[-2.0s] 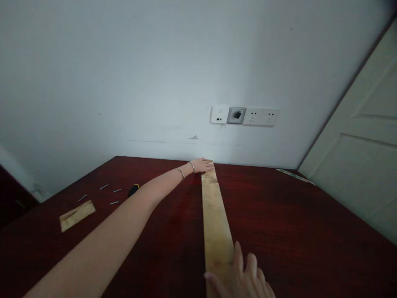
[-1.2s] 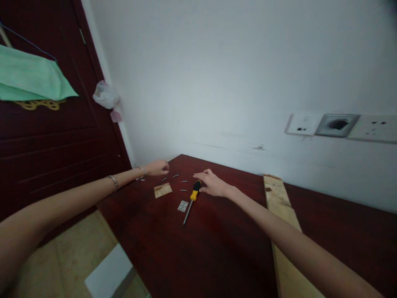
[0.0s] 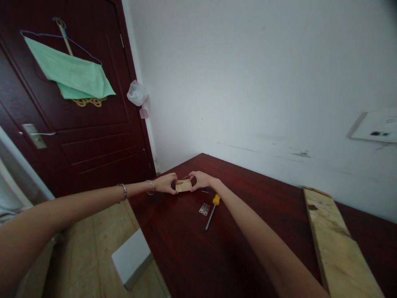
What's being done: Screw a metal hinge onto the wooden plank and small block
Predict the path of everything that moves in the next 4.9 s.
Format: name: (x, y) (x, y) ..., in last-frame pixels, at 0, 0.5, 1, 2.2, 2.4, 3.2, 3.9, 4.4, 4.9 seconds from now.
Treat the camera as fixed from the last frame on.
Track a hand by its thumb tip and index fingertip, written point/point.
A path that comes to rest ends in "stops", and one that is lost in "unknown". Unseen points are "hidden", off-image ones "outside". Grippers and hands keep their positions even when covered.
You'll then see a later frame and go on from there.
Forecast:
small wooden block: (184, 185) (230, 183) (293, 230) (289, 235) (289, 235) (285, 233) stops
left hand: (177, 194)/(177, 186) (219, 190)/(223, 179) (273, 232)/(281, 217) (278, 241)/(282, 223) (277, 241)/(282, 221) (222, 190)/(223, 189) (203, 215)/(207, 206) (204, 214)/(207, 207) (202, 212)/(205, 206)
right hand: (192, 192)/(188, 177) (243, 195)/(239, 175) (317, 256)/(314, 224) (355, 297)/(348, 244) (355, 297)/(347, 243) (279, 227)/(271, 205) (259, 227)/(251, 212) (270, 230)/(260, 216) (271, 231)/(261, 216)

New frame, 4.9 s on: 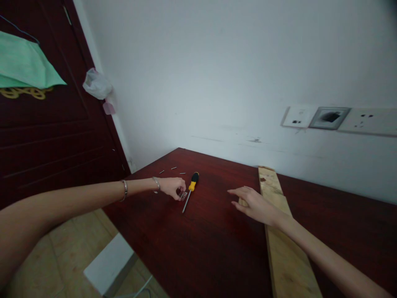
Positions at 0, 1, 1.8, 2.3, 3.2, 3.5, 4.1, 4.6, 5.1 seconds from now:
metal hinge: (183, 196) (239, 162) (268, 172) (268, 179) (272, 177) (269, 175) stops
left hand: (179, 200)/(182, 194) (234, 167)/(236, 158) (262, 180)/(266, 170) (262, 187)/(268, 177) (268, 176)/(264, 180) (266, 174)/(263, 176) (265, 173)/(264, 176) (270, 175)/(266, 176) (271, 174)/(269, 175)
right hand: (233, 202)/(227, 193) (268, 185)/(262, 177) (271, 175)/(270, 170) (266, 181)/(265, 174) (269, 178)/(267, 176) (270, 178)/(265, 174) (270, 177)/(265, 176) (270, 176)/(264, 175) (268, 178)/(264, 173)

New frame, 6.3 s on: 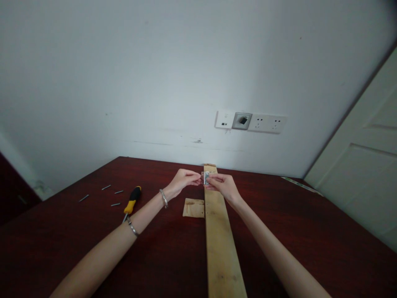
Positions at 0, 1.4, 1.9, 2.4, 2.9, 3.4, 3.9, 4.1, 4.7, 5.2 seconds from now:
metal hinge: (205, 178) (201, 175) (203, 176) (204, 178) (206, 176) (208, 177) (208, 182) (208, 181) (205, 182) (203, 192)
left hand: (201, 177)/(202, 178) (200, 172)/(203, 172) (202, 173)/(205, 174) (205, 175)/(207, 176) (206, 177)/(208, 173) (209, 181)/(208, 168) (204, 190)/(210, 173) (204, 189)/(210, 175) (201, 191)/(207, 178) (199, 199)/(204, 188)
right hand: (206, 178)/(205, 178) (213, 172)/(211, 176) (210, 176)/(207, 172) (206, 181)/(202, 180) (206, 178)/(203, 176) (207, 176)/(206, 176) (206, 180)/(204, 179) (206, 180)/(204, 179) (208, 191)/(206, 175) (204, 201)/(204, 187)

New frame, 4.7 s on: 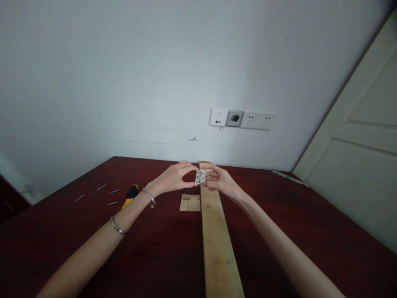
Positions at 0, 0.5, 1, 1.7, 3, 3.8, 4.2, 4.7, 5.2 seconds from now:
metal hinge: (200, 177) (199, 187) (202, 200) (201, 204) stops
left hand: (196, 185)/(202, 174) (195, 193)/(199, 183) (199, 206)/(198, 196) (199, 212)/(198, 201) (199, 213)/(199, 202) (199, 213)/(199, 201) (198, 212)/(200, 199) stops
right hand: (203, 186)/(201, 170) (200, 195)/(199, 182) (203, 206)/(201, 195) (205, 210)/(202, 199) stops

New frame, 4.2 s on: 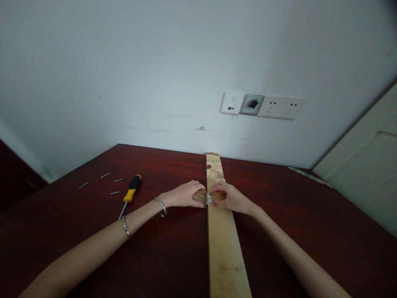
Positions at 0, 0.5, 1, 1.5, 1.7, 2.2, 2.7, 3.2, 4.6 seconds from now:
left hand: (204, 208)/(206, 194) (203, 209)/(207, 192) (203, 209)/(207, 192) (203, 210)/(207, 192) (202, 209)/(207, 192) (203, 210)/(207, 192) (202, 201)/(206, 186) (190, 170)/(193, 166) (112, 194)/(114, 194)
right hand: (213, 204)/(210, 196) (213, 204)/(210, 195) (213, 203)/(210, 195) (213, 204)/(210, 195) (213, 204)/(210, 196) (213, 204)/(210, 196) (218, 185)/(216, 186) (229, 181)/(226, 180) (228, 182)/(224, 183)

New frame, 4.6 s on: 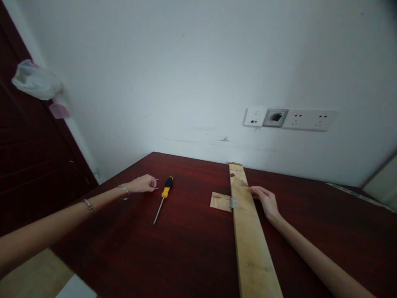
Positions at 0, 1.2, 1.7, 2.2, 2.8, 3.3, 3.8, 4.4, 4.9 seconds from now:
metal screw: (156, 188) (231, 176) (235, 182) (235, 186) (236, 188) (236, 197) stops
left hand: (152, 189)/(153, 189) (230, 180)/(229, 181) (235, 186)/(233, 188) (236, 188)/(235, 190) (236, 191)/(237, 189) (226, 177)/(228, 177) (225, 176)/(227, 177) (225, 176)/(227, 179) (217, 172)/(219, 173)
right hand: (253, 189)/(249, 190) (252, 187)/(249, 188) (242, 183)/(239, 184) (239, 187)/(237, 187) (237, 188)/(238, 189) (237, 193)/(236, 195) (236, 196)/(236, 197) (236, 198)/(235, 195) (253, 189)/(250, 189)

